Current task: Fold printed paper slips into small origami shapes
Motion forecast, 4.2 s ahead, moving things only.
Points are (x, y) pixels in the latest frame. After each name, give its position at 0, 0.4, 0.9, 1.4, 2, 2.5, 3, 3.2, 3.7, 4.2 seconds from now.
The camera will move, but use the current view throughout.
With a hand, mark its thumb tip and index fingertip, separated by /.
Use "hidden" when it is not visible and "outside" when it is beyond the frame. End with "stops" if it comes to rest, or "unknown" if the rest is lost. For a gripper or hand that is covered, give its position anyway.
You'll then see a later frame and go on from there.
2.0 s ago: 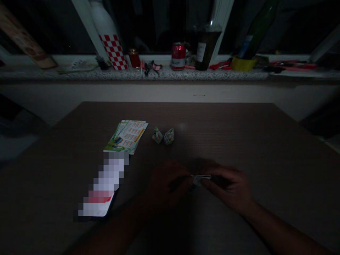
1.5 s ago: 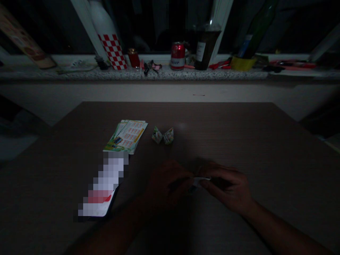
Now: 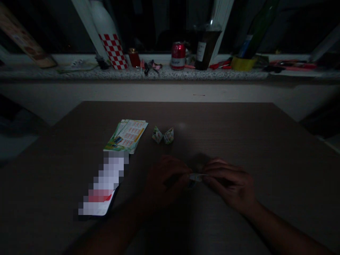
folded printed paper slip: (195, 178) (196, 179) (193, 178) (185, 166) (196, 171) (198, 176) (202, 180) (203, 182) (201, 185) (197, 184)
left hand: (189, 177)/(193, 176) (193, 180)/(197, 180) (192, 174)/(194, 177) (177, 159)/(178, 160) (190, 173)/(194, 172) (196, 182)/(198, 180) (201, 189)/(203, 190) (202, 190)/(203, 193) (199, 194)/(200, 195) (192, 192)/(192, 199)
right hand: (205, 178)/(201, 178) (202, 180)/(197, 178) (200, 179)/(197, 180) (195, 178)/(191, 179) (204, 175)/(202, 175) (204, 184)/(203, 185) (204, 188)/(206, 191) (204, 190)/(207, 195) (203, 195)/(203, 199) (200, 190)/(202, 196)

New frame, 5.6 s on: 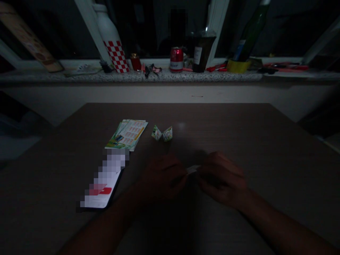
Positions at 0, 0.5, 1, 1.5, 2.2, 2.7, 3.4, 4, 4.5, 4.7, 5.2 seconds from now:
folded printed paper slip: (192, 170) (194, 176) (193, 178) (193, 179) (192, 169) (193, 173) (195, 167) (193, 169) (193, 174) (195, 175) (196, 178)
left hand: (186, 176)/(187, 177) (190, 183)/(190, 184) (191, 185)/(190, 185) (182, 178)/(183, 178) (183, 167)/(185, 168) (188, 184)/(195, 160) (192, 183)/(191, 156) (182, 169)/(183, 145) (174, 179)/(194, 167) (174, 178)/(191, 176) (183, 192)/(188, 191)
right hand: (200, 177)/(199, 174) (197, 183)/(198, 187) (197, 186)/(195, 187) (202, 183)/(201, 184) (203, 170)/(201, 168) (201, 167)/(202, 173) (197, 177)/(197, 151) (204, 168)/(197, 160) (204, 168)/(198, 168) (204, 168)/(199, 169) (203, 171)/(196, 173)

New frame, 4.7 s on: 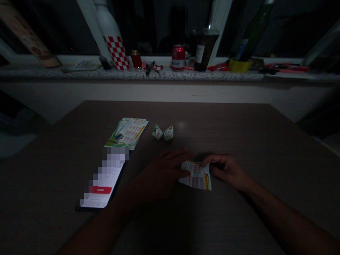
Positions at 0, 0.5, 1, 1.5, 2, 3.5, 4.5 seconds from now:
left hand: (175, 177)/(193, 175) (185, 191)/(190, 190) (184, 194)/(192, 191) (187, 185)/(189, 186) (186, 174)/(184, 176) stops
right hand: (206, 167)/(201, 169) (205, 171)/(198, 173) (200, 186)/(193, 180) (201, 186)/(193, 178) (202, 187)/(196, 180) (192, 181)/(190, 176) (194, 185)/(189, 175)

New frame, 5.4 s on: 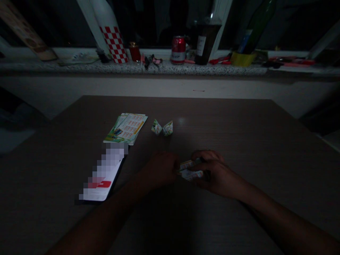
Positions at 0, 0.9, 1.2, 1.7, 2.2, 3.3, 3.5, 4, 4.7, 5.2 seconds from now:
folded printed paper slip: (190, 171) (195, 166) (196, 168) (196, 168) (202, 160) (195, 165) (196, 163) (198, 163) (192, 172) (197, 163)
left hand: (174, 171)/(178, 171) (191, 170)/(191, 171) (195, 173)/(193, 174) (192, 169)/(190, 172) (172, 153)/(173, 155) (192, 172)/(187, 176) (188, 170)/(185, 174) (188, 169)/(188, 170) (190, 162)/(189, 161) (203, 188)/(203, 157)
right hand: (196, 183)/(188, 170) (201, 174)/(197, 174) (201, 176)/(195, 179) (202, 177)/(198, 182) (215, 168)/(213, 173) (202, 168)/(204, 173) (207, 165)/(209, 168) (210, 165)/(213, 171) (200, 170)/(206, 177) (200, 156)/(206, 170)

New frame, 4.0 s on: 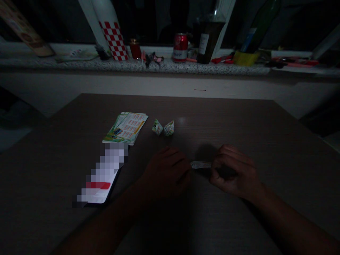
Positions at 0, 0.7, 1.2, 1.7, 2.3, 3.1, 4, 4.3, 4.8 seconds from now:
folded printed paper slip: (200, 165) (195, 174) (200, 164) (196, 174) (194, 176) (192, 172) stops
left hand: (191, 171)/(190, 172) (192, 164)/(191, 162) (206, 190)/(206, 158) (193, 179)/(196, 175) (192, 190)/(194, 187) (188, 176)/(184, 178) (184, 176)/(182, 177) stops
right hand: (213, 167)/(216, 173) (203, 172)/(209, 179) (203, 157)/(209, 172) (201, 171)/(211, 182) (198, 176)/(193, 174) (199, 179)/(192, 171) (196, 182)/(193, 173) (197, 182)/(193, 172) (196, 182)/(193, 178)

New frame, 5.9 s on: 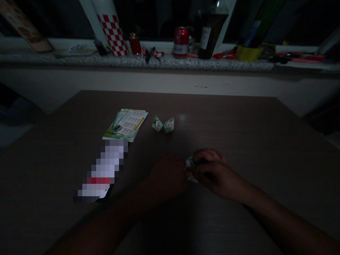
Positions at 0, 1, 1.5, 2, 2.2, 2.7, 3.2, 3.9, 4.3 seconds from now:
folded printed paper slip: (191, 170) (191, 168) (186, 170) (189, 162) (191, 167) (196, 176) (204, 180) (200, 179) (199, 168)
left hand: (185, 172)/(182, 173) (194, 177)/(181, 173) (174, 174)/(170, 174) (187, 176)/(187, 176) (190, 172)/(188, 174) (193, 180)/(194, 182) (191, 179)/(191, 181) (195, 172)/(193, 173) (197, 174)/(196, 175)
right hand: (196, 175)/(186, 171) (199, 181)/(185, 172) (199, 183)/(186, 172) (194, 176)/(190, 178) (196, 174)/(191, 173) (199, 178)/(198, 184) (206, 163)/(205, 171) (199, 171)/(199, 175) (202, 174)/(203, 177)

